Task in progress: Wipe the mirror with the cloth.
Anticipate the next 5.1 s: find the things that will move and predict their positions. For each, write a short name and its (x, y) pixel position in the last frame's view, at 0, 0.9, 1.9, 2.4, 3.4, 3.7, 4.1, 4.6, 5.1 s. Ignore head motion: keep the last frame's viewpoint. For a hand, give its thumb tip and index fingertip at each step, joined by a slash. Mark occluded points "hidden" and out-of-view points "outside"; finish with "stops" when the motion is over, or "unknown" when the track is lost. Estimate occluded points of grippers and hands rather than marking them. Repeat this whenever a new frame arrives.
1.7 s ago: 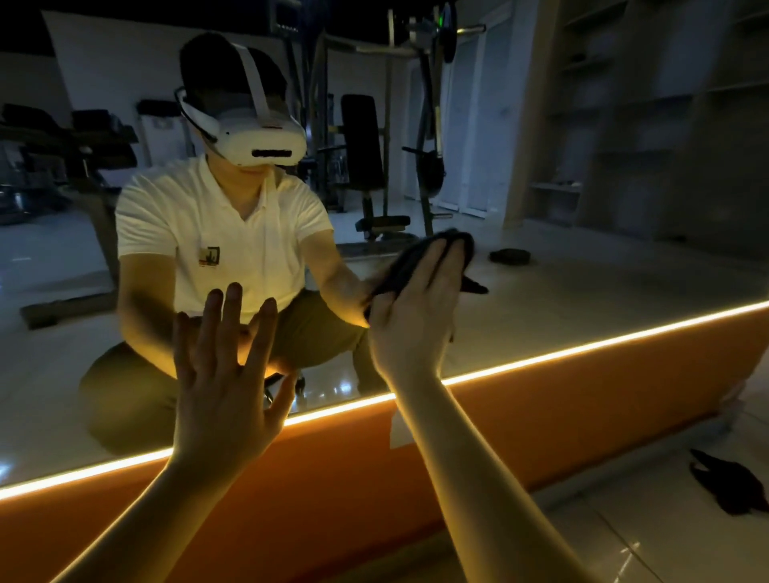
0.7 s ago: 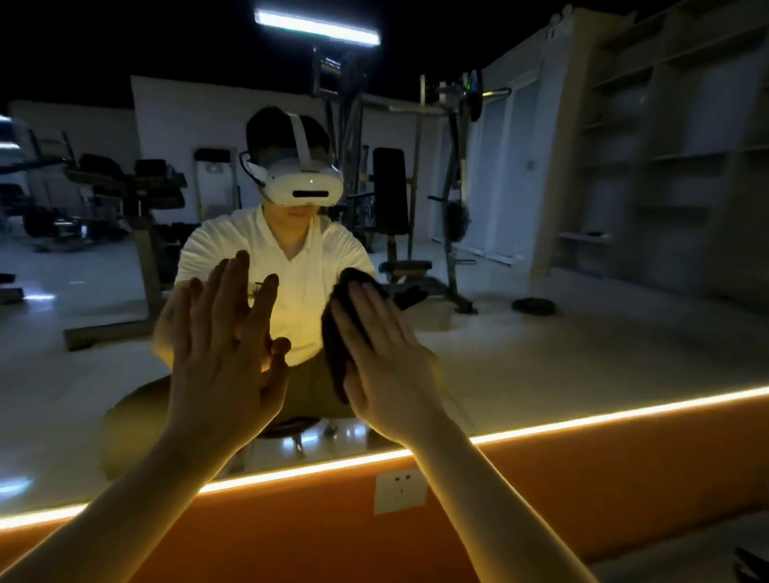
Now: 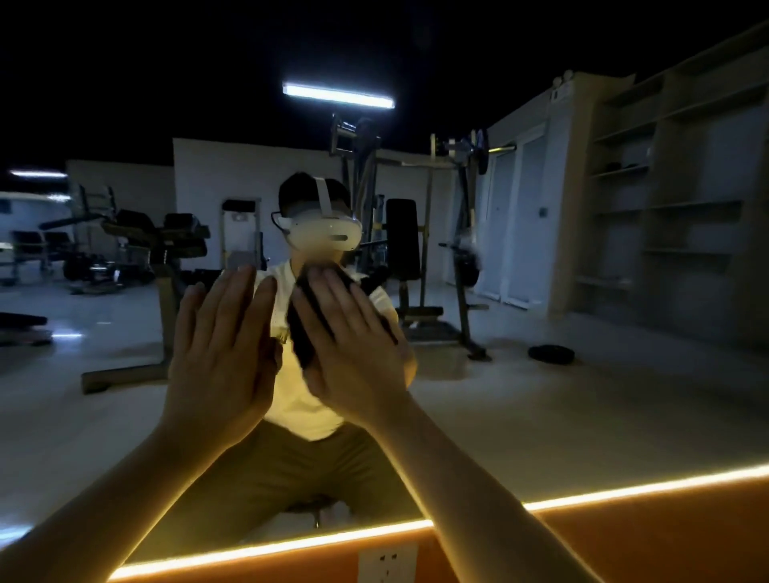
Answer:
black cleaning cloth: (327, 310) (442, 191) (492, 100) (374, 55) (448, 102) (620, 131) (532, 133) (519, 183) (538, 214)
left hand: (276, 338)/(259, 281) (286, 214)/(261, 143) (289, 181)/(257, 102) (326, 160)/(278, 70) (416, 196)/(359, 124) (445, 205)/(374, 129) (408, 243)/(364, 178) (435, 272)/(405, 208) (436, 288)/(405, 229)
right hand: (305, 343)/(307, 283) (434, 211)/(455, 152) (472, 104)/(519, 69) (369, 86)/(366, 9) (434, 142)/(442, 67) (606, 150)/(638, 100) (504, 162)/(538, 102) (497, 223)/(516, 156) (521, 232)/(551, 181)

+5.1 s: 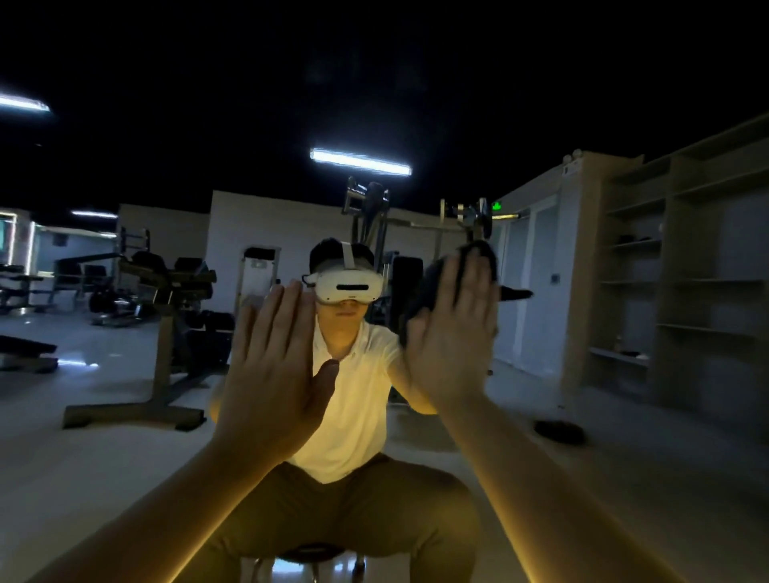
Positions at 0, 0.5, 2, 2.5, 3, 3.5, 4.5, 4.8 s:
black cleaning cloth: (445, 288) (455, 350) (401, 438) (519, 493) (331, 557) outside outside outside
left hand: (331, 358)/(301, 295) (359, 415)/(321, 348) (327, 476)/(310, 420) (326, 505)/(325, 447) (301, 520)/(301, 460) (316, 531)/(330, 470) (386, 558)/(395, 502) (392, 543)/(399, 497)
right hand: (427, 306)/(459, 257) (440, 376)/(455, 319) (376, 463)/(396, 412) (498, 514)/(519, 464) outside/(278, 569) outside outside outside

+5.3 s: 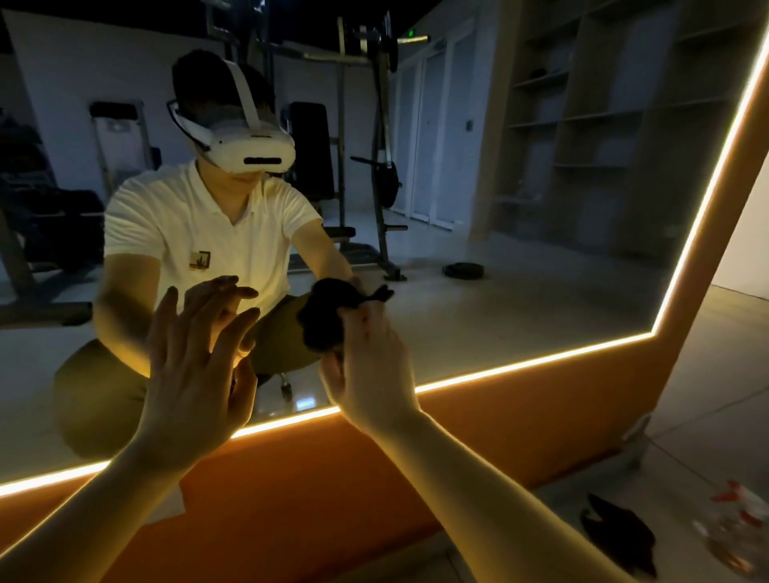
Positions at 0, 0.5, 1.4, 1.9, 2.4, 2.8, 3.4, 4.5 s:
black cleaning cloth: (333, 315) (478, 284) (430, 237) (469, 215) (335, 206) (507, 163) (440, 121) (565, 40)
left hand: (251, 353)/(251, 308) (257, 352)/(252, 300) (266, 335)/(252, 273) (286, 266)/(263, 189) (294, 273)/(263, 194) (293, 272)/(262, 198) (310, 153)/(254, 56) (362, 143)/(275, 20)
right hand: (331, 341)/(346, 305) (468, 305)/(496, 276) (413, 263)/(442, 230) (453, 238)/(477, 203) (316, 242)/(320, 183) (489, 186)/(512, 151) (420, 163)/(427, 101) (540, 67)/(563, 25)

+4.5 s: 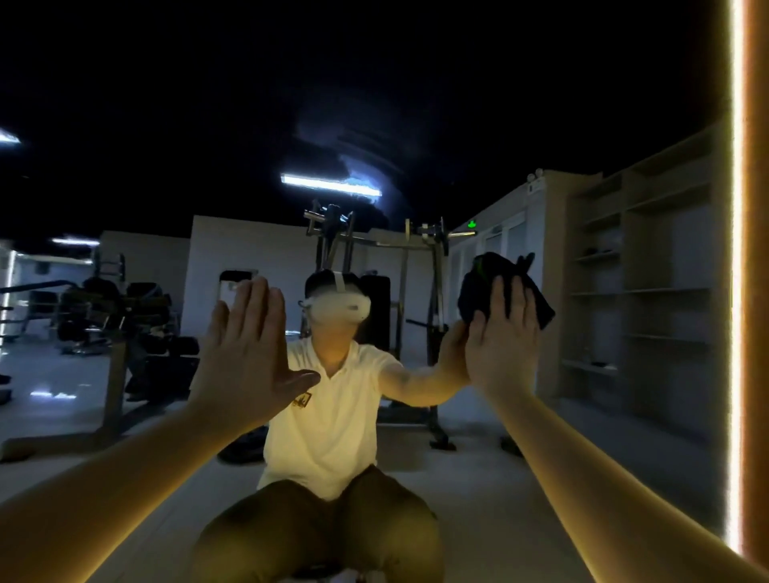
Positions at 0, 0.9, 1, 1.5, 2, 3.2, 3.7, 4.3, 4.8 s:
black cleaning cloth: (502, 292) (452, 217) (385, 198) (457, 193) (376, 207) (434, 320) (637, 321) (442, 397) (622, 402)
left hand: (320, 372)/(272, 293) (332, 292)/(291, 234) (325, 290)/(288, 232) (379, 272)/(344, 217) (377, 278)/(338, 231) (413, 340)/(394, 289) (460, 364)/(423, 306) (414, 422)/(395, 370) (446, 425)/(412, 371)
right hand: (482, 311)/(502, 281) (419, 220)/(440, 185) (361, 215)/(372, 172) (441, 209)/(445, 174) (356, 238)/(353, 196) (430, 357)/(418, 319) (610, 334)/(635, 306) (449, 424)/(429, 393) (594, 409)/(619, 384)

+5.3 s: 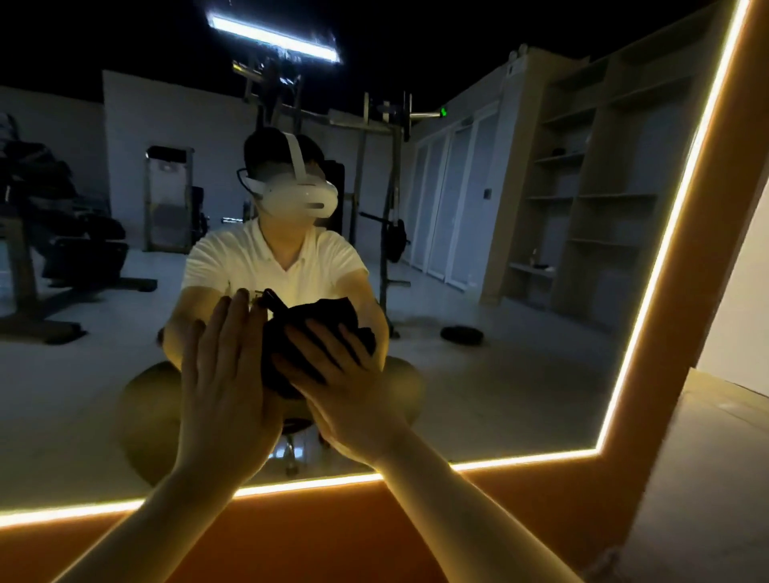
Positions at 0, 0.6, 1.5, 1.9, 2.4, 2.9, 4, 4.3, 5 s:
black cleaning cloth: (312, 343) (454, 335) (391, 374) (357, 458) (319, 470) (486, 440) (506, 342) (480, 337) (540, 263)
left hand: (270, 364)/(251, 306) (342, 395)/(296, 329) (268, 415)/(260, 351) (271, 420)/(262, 354) (318, 429)/(309, 368) (383, 420)/(366, 360) (393, 402)/(381, 341) (414, 352)/(416, 298) (420, 288)/(420, 239)
right hand: (305, 376)/(286, 348) (423, 354)/(442, 322) (376, 401)/(392, 367) (374, 478)/(356, 453) (327, 511)/(297, 475) (496, 476)/(497, 439) (487, 366)/(504, 340) (477, 360)/(491, 320) (517, 272)/(524, 256)

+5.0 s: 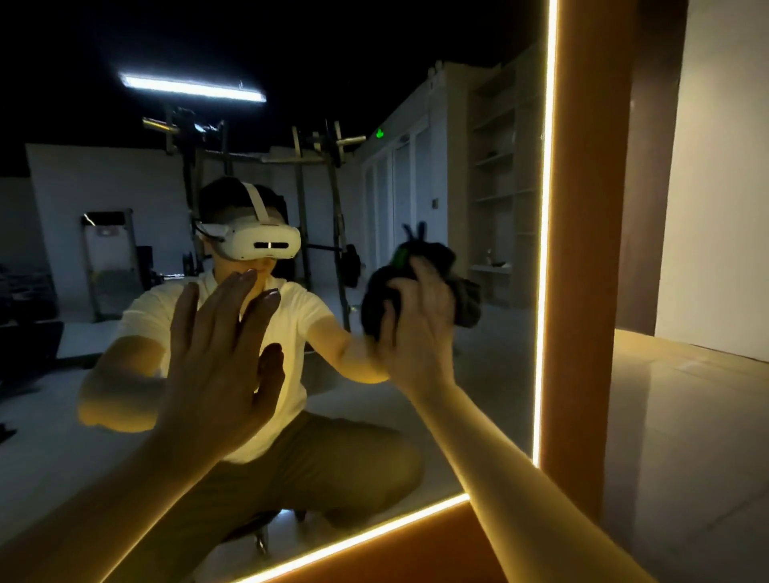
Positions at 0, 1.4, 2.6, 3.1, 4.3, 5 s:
black cleaning cloth: (411, 288) (337, 137) (426, 206) (399, 263) (455, 343) (518, 305)
left hand: (274, 345)/(262, 291) (325, 254)/(287, 179) (369, 261)/(332, 188) (358, 297)/(319, 233) (407, 333)/(387, 279) (429, 378)/(408, 321)
right hand: (389, 303)/(395, 284) (315, 156)/(311, 100) (414, 233)/(402, 183) (372, 293)/(373, 241) (443, 373)/(427, 338) (495, 315)/(514, 277)

